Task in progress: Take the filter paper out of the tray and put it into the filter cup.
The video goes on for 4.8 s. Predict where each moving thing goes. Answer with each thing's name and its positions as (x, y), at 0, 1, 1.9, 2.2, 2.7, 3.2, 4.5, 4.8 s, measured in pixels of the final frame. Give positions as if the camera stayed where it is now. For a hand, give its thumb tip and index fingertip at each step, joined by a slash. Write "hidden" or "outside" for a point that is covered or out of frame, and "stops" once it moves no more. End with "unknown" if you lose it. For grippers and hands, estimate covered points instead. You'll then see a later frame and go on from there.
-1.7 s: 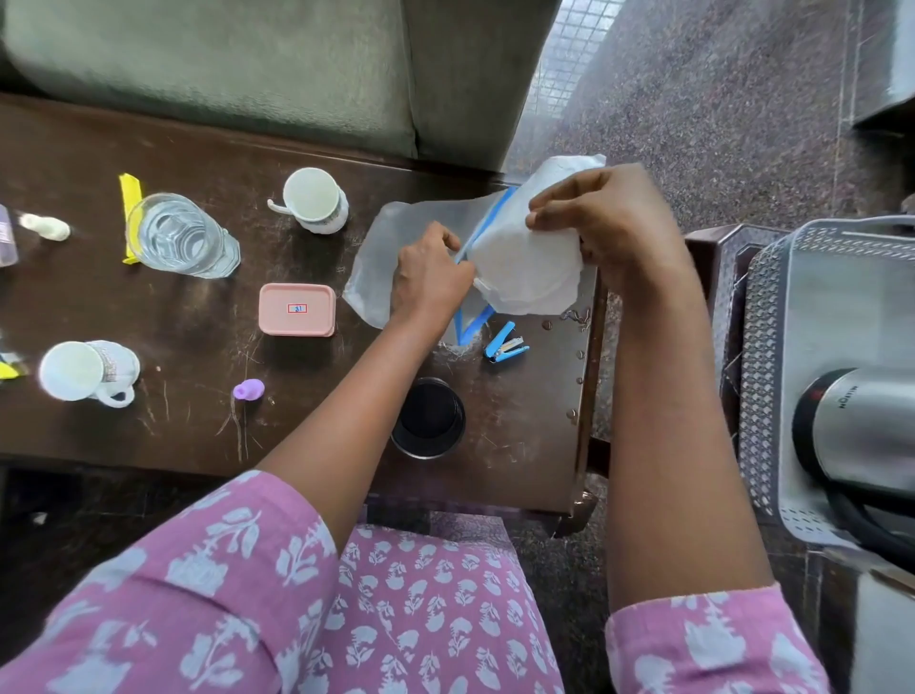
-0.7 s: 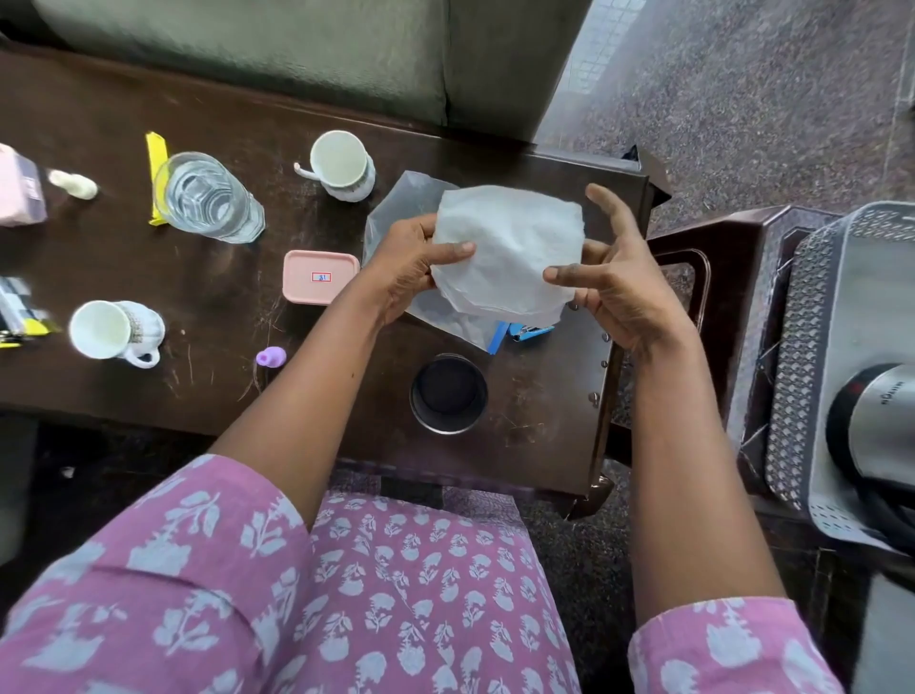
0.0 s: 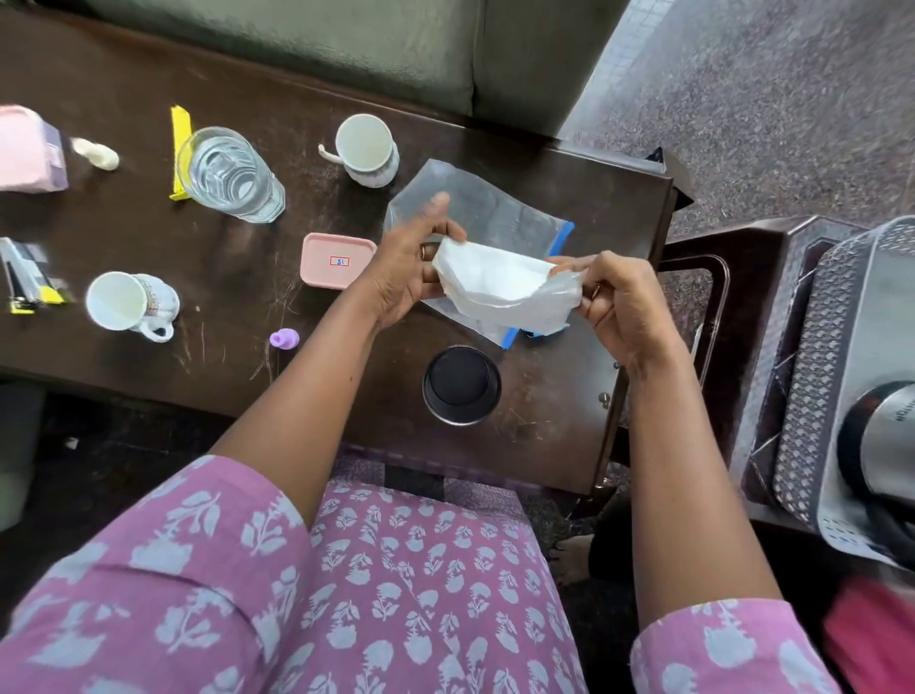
white filter paper: (506, 286) (473, 381) (463, 389) (474, 389) stops
clear zip bag with blue seal: (479, 233) (479, 233) (479, 233) (479, 233) (479, 233) (457, 219) (501, 248) (521, 257)
left hand: (451, 210)/(464, 242) (460, 302)/(461, 292) (446, 310)/(450, 301) (435, 301)/(438, 309) (430, 299)/(436, 302) (435, 286)/(435, 279) (450, 269)/(446, 212) (463, 241)/(462, 228)
right hand: (576, 279)/(551, 276) (512, 360)/(522, 356) (488, 383)/(489, 361) (479, 342)/(523, 333) (488, 229)/(496, 204) (511, 203)/(512, 181) (562, 269)/(569, 233) (580, 248)/(592, 233)

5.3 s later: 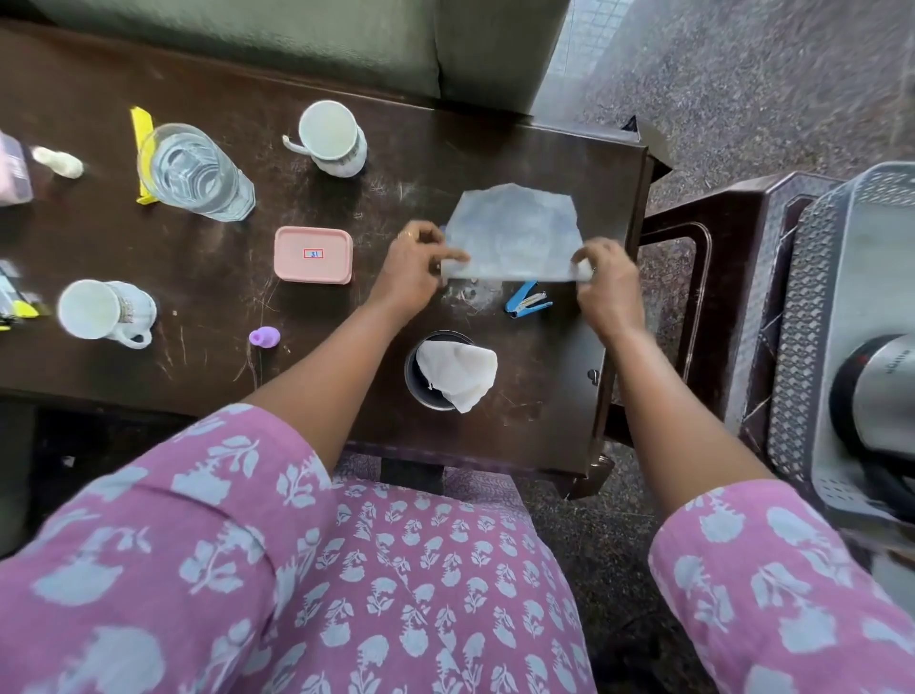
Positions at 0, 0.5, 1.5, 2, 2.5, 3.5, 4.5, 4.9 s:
white filter paper: (457, 372) (457, 372) (424, 260) (358, 223) (287, 198) (283, 176) stops
black mesh cup: (443, 371) (443, 371) (412, 255) (349, 218) (285, 196) (284, 174) stops
white patterned mug: (332, 137) (332, 137) (332, 137) (332, 137) (332, 137) (332, 137) (343, 142) (377, 190)
pink lidded box: (313, 255) (313, 255) (326, 266) (335, 317) stops
left hand: (439, 279)/(459, 256) (398, 333)/(435, 314) (321, 260)/(319, 231) (313, 295)/(312, 270) (116, 158)/(156, 165) (144, 162)/(165, 152) (130, 284)/(81, 272) (147, 296)/(66, 327)
right hand: (595, 281)/(576, 262) (478, 391)/(486, 330) (388, 292)/(438, 226) (328, 263)/(378, 196) (261, 237)/(320, 183) (259, 215)/(326, 161) (347, 179)/(351, 173) (367, 214)/(383, 212)

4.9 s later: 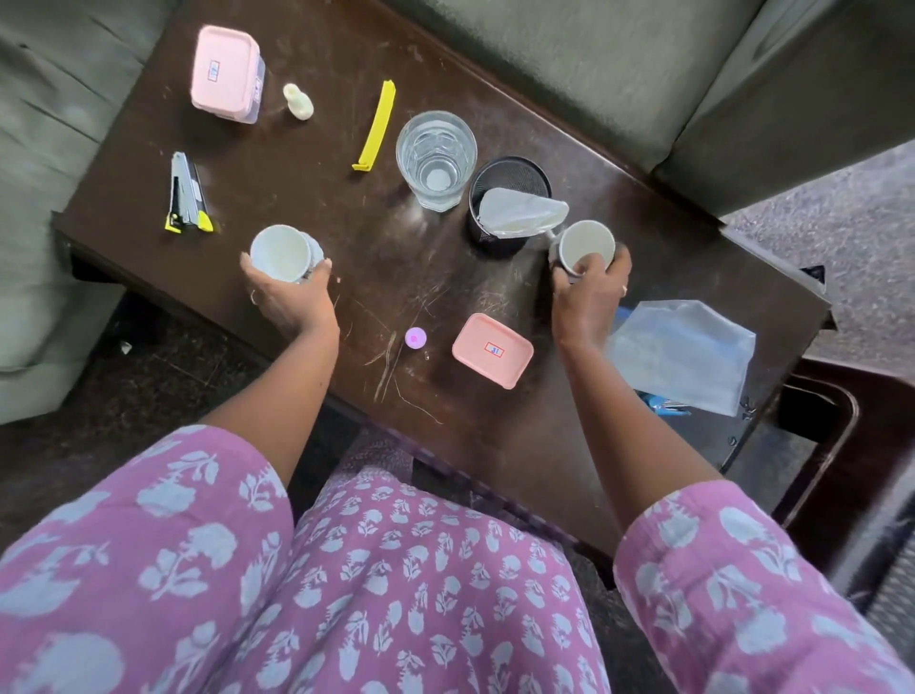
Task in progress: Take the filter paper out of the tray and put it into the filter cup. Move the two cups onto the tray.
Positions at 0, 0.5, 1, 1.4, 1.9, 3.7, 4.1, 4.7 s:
white patterned mug: (585, 249) (584, 255) (701, 284) outside outside hidden outside outside
white patterned mug: (284, 255) (343, 258) (534, 290) (820, 335) outside hidden outside outside
left hand: (327, 258)/(243, 257) (379, 269)/(311, 249) (572, 320)/(520, 276) (842, 388)/(824, 309) outside unknown
right hand: (564, 267)/(579, 270) (558, 263)/(614, 239) (665, 297)/(736, 270) outside outside unknown

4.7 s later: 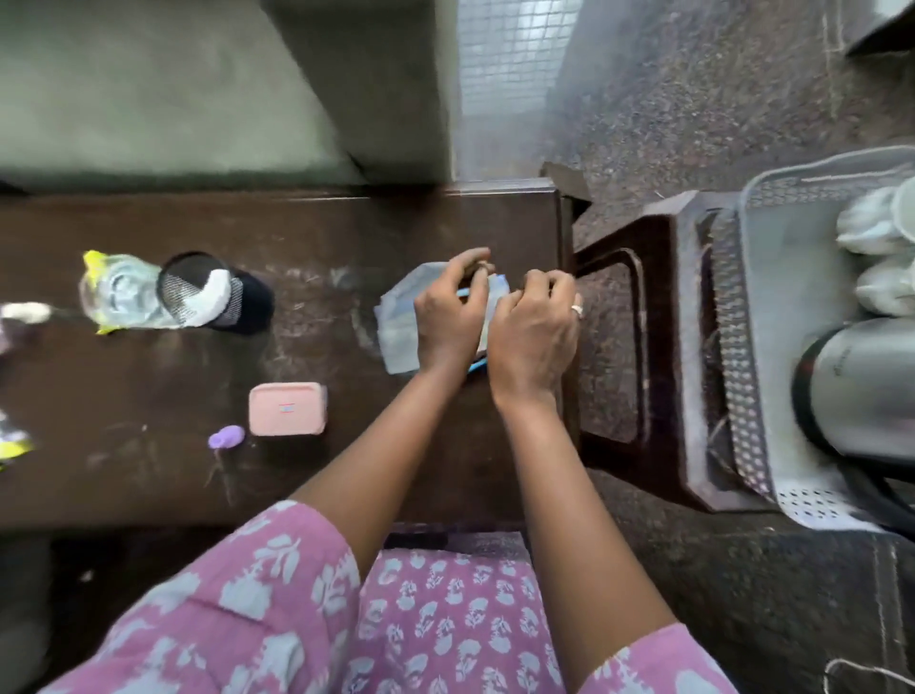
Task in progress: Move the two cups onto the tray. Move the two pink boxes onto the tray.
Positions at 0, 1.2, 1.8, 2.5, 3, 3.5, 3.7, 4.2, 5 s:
pink lidded box: (287, 409) (190, 389) (151, 386) (200, 397) (379, 374) (715, 297) (860, 299) (827, 304) (836, 282)
pink lidded box: outside outside outside (78, 407) (260, 381) (634, 220) (777, 199) (796, 234) (826, 221)
left hand: (482, 273)/(486, 253) (12, 378)/outside (5, 336)/outside (126, 413)/(79, 420) (307, 395)/(254, 392) (640, 287)/(595, 227) (758, 262)/(742, 182) (786, 269)/(782, 218) (777, 235)/(810, 188)
right hand: (498, 330)/(510, 284) (205, 428)/(195, 384) (173, 418)/(161, 377) (215, 427)/(215, 388) (385, 418)/(397, 377) (660, 308)/(715, 307) (788, 301)/(837, 320) (783, 292)/(835, 316) (797, 277)/(830, 289)

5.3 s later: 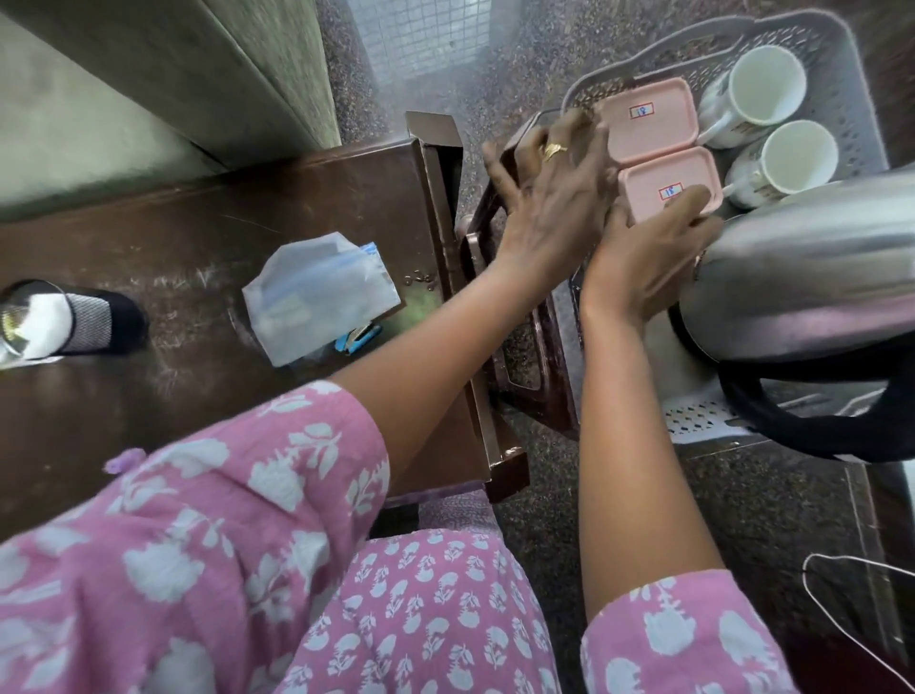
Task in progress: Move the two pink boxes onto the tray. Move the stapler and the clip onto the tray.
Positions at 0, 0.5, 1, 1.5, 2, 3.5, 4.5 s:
small blue stapler: (357, 338) (357, 338) (357, 338) (346, 364) (151, 421) (127, 415) (675, 333)
grey and yellow stapler: outside outside outside outside outside (57, 426) (635, 273)
left hand: (602, 181)/(603, 123) (349, 297)/(351, 269) (246, 385)/(247, 363) (201, 414)/(202, 391) (54, 459)/(49, 436) (58, 448)/(37, 428) (599, 290)/(622, 243)
right hand: (631, 194)/(681, 198) (407, 288)/(425, 282) (332, 346)/(364, 321) (344, 378)/(365, 351) (161, 435)/(152, 395) (158, 426)/(131, 403) (660, 347)/(699, 303)

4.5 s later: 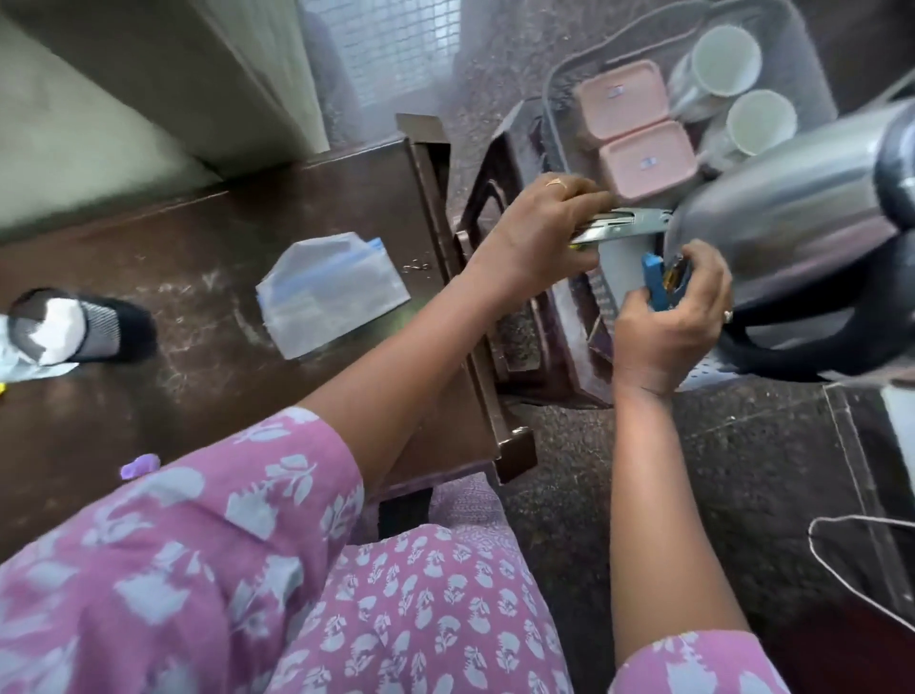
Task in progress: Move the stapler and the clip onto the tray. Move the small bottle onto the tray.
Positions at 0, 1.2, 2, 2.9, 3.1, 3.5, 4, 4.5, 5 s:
small blue stapler: (662, 280) (637, 305) (499, 339) stops
grey and yellow stapler: (620, 226) (646, 272) (578, 271) stops
small purple bottle: (140, 467) (140, 467) (140, 467) (130, 469) (102, 461) (77, 454) (104, 444) (190, 402) (352, 302)
small cream bottle: outside outside outside outside outside outside outside (145, 405) (320, 291)
left hand: (589, 249)/(606, 205) (631, 240)/(654, 222) (285, 345)/(292, 323) outside outside outside outside (151, 411)/(135, 406) (323, 304)/(307, 286)
right hand: (649, 298)/(681, 254) (676, 281)/(662, 258) (329, 330)/(313, 321) (119, 471)/(129, 467) (92, 461)/(101, 462) (60, 461)/(76, 453) (90, 450)/(99, 444) (182, 404)/(184, 392) (350, 308)/(353, 295)

